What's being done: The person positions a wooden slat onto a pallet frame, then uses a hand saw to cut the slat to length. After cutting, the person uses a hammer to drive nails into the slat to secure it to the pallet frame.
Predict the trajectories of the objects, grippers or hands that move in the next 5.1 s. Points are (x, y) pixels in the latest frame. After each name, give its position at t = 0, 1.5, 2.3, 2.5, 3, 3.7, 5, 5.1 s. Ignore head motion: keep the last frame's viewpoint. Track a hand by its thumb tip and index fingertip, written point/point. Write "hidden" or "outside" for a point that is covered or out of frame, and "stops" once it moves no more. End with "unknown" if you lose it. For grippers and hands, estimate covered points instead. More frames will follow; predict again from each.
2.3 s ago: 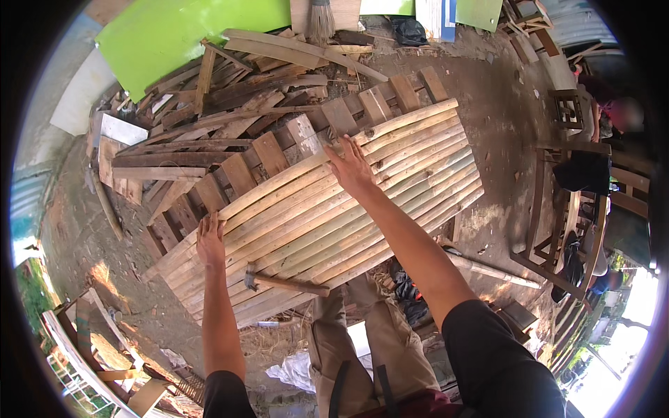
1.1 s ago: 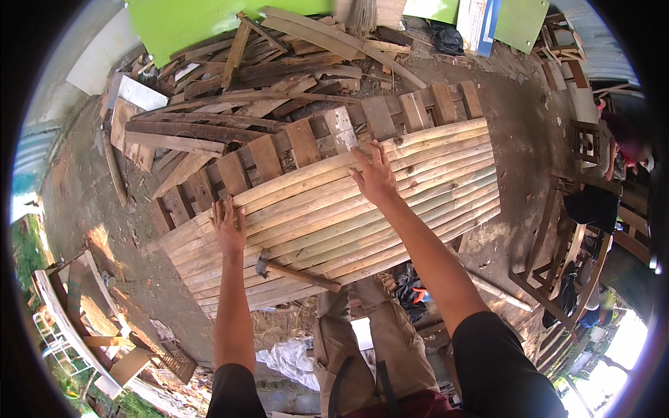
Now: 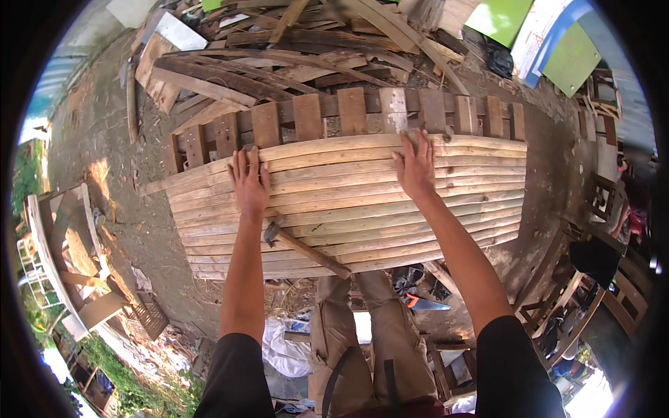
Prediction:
long bamboo slat: (326, 145) (297, 143) (249, 154) (258, 152) (250, 155) (249, 155) (317, 178) (337, 172)
left hand: (265, 164)/(255, 147) (274, 159)/(254, 140) (168, 180)/(163, 168) (175, 178)/(174, 168) (177, 179)/(174, 168) (177, 182)/(171, 168) (177, 245)/(172, 235) (197, 258)/(191, 249)
right hand: (395, 154)/(403, 132) (281, 133)/(287, 101) (265, 136)/(264, 112) unknown

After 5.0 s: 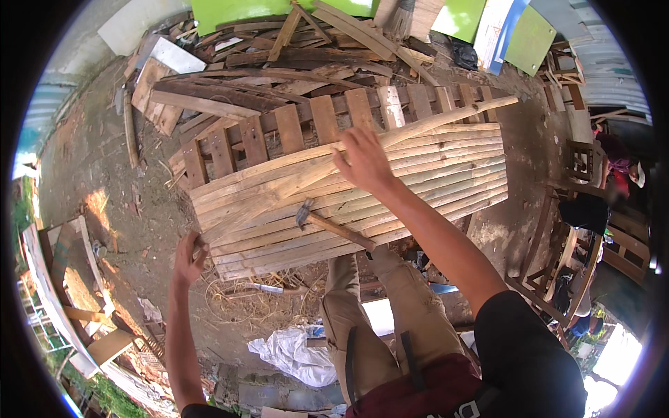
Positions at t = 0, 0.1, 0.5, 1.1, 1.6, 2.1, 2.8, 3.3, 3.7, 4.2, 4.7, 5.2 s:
long bamboo slat: (340, 160) (350, 159) (343, 141) (191, 252) (177, 253) (382, 107) (502, 228) (477, 253) (519, 247) (594, 254) (649, 193) hidden
hand saw with orange handle: (440, 287) (440, 287) (440, 287) (440, 287) (440, 287) (440, 287) (440, 287) (434, 285) (472, 303) (567, 320) (573, 363) (568, 376)
left hand: (206, 247)/(199, 238) (228, 257)/(220, 250) (309, 289)/(301, 292) (308, 347)/(311, 351) (312, 366)/(314, 368) (346, 329)/(342, 334) (419, 277)/(411, 276) (405, 274)/(401, 266) (455, 271)/(449, 268) (536, 284)/(523, 262) (574, 290)/(549, 255) (569, 307)/(534, 278)
right hand: (335, 153)/(341, 142) (374, 164)/(380, 146) (390, 254)/(393, 237) (354, 290)/(346, 280) (330, 308)/(330, 302) (398, 286)/(399, 288) (420, 285)/(421, 288) (409, 282)/(414, 284) (459, 314)/(453, 315) (520, 375)/(520, 372) (528, 397)/(530, 393) (537, 404)/(533, 400)

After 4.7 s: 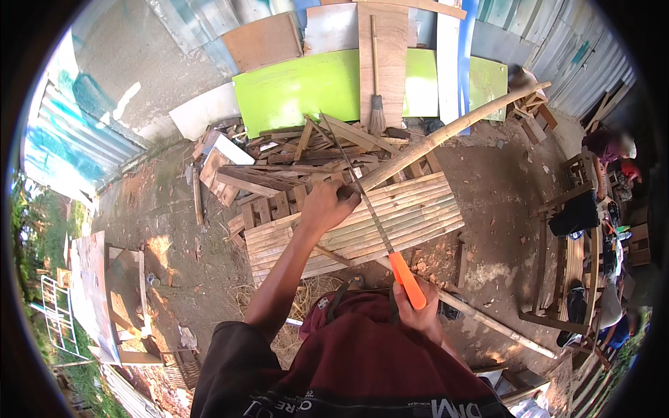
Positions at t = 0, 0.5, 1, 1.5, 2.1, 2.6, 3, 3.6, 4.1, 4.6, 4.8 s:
long bamboo slat: (444, 133) (433, 135) (423, 140) (408, 129) (267, 77) (268, 240) (300, 223) (307, 195) (309, 190) stops
hand saw with orange handle: (380, 230) (377, 235) (370, 250) (385, 211) (422, 210) (390, 207) (415, 214) (401, 219) (372, 222) (361, 199) (358, 199)
left hand: (353, 195)/(343, 190) (346, 198)/(333, 196) (335, 205)/(323, 201) (327, 200)/(318, 195) (347, 207)/(345, 197) (338, 243)/(340, 240) (356, 214)/(356, 220) (353, 183)/(354, 190) (338, 187)/(333, 175) (341, 178)/(334, 173) (341, 175)/(335, 176)
right hand: (394, 286)/(402, 288) (397, 285)/(403, 290) (393, 294)/(398, 301) (402, 277)/(404, 280) (390, 245)/(402, 232) (370, 260)/(383, 243) (398, 254)/(405, 242) (385, 247)/(395, 242) (373, 245)/(382, 249) (362, 220)/(369, 225) (360, 217)/(368, 223)

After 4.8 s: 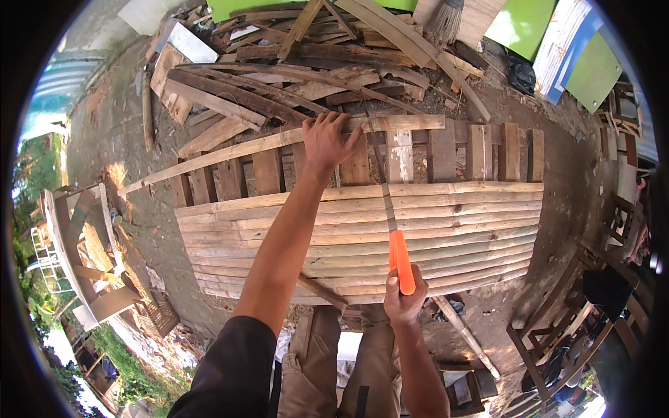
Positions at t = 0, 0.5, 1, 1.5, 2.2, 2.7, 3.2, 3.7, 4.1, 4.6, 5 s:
hand saw with orange handle: (389, 206) (389, 195) (390, 206) (390, 199) (388, 200) (388, 195) (387, 189) (387, 198) (390, 189) (390, 206) (391, 208)
left hand: (362, 124)/(348, 118) (357, 109)/(348, 119) (351, 106)/(342, 120) (353, 107)/(345, 120) (372, 131)/(353, 124) (373, 132)/(353, 122) (372, 130)/(354, 122) (372, 130)/(353, 121) (376, 132)/(355, 121) (375, 132)/(353, 117) (349, 103)/(346, 116)
right hand: (385, 274)/(395, 274) (381, 257)/(388, 266) (382, 267)/(389, 279) (381, 265)/(388, 276) (381, 261)/(386, 272) (382, 254)/(387, 267) (379, 255)/(384, 269) (383, 254)/(386, 269) (386, 252)/(387, 269) (384, 263)/(385, 274) (386, 263)/(387, 277)

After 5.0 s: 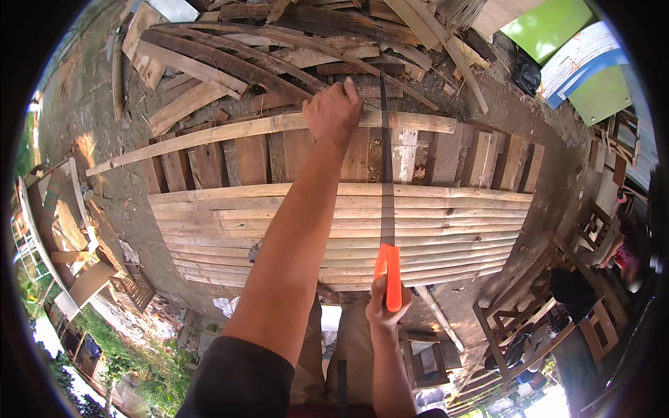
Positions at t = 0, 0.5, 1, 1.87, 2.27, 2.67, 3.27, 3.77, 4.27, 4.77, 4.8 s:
hand saw with orange handle: (388, 212) (386, 218) (389, 214) (391, 232) (388, 127) (386, 219) (393, 147) (394, 163) (388, 147) (384, 140) (385, 151)
left hand: (353, 87)/(347, 99) (347, 91)/(342, 100) (349, 95)/(342, 102) (352, 100)/(342, 108) (351, 96)/(341, 103) (350, 94)/(342, 101) (352, 95)/(344, 103) (352, 93)/(345, 103) (348, 83)/(338, 95) stops
right hand: (380, 270)/(378, 280) (378, 273)/(375, 278) (381, 268)/(380, 263) (388, 279)/(383, 279) (373, 195)/(379, 203) (373, 282)/(374, 291) (382, 229)/(387, 247) (380, 241)/(383, 255) (378, 215)/(375, 223) (376, 229)/(374, 237) (375, 232)/(374, 241)

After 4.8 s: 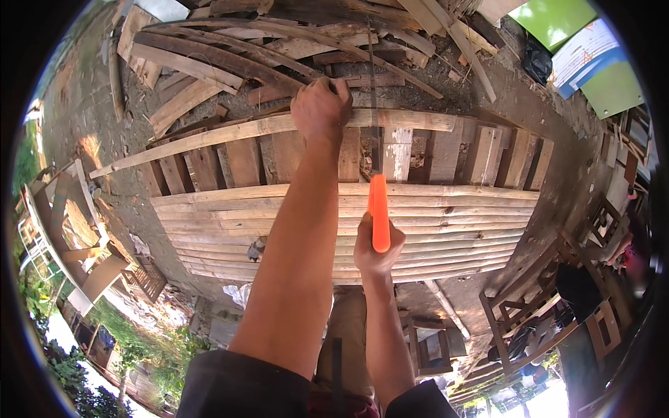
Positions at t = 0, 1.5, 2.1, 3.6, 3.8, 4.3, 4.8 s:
hand saw with orange handle: (376, 148) (385, 228) (385, 204) (372, 110) (373, 226) (380, 175) (384, 197)
right hand: (367, 233)/(366, 242) (380, 290)/(379, 302) (382, 273)/(378, 284) (362, 204)/(359, 216) (360, 291)/(356, 291) (373, 250)/(370, 258) (377, 266)/(372, 273)

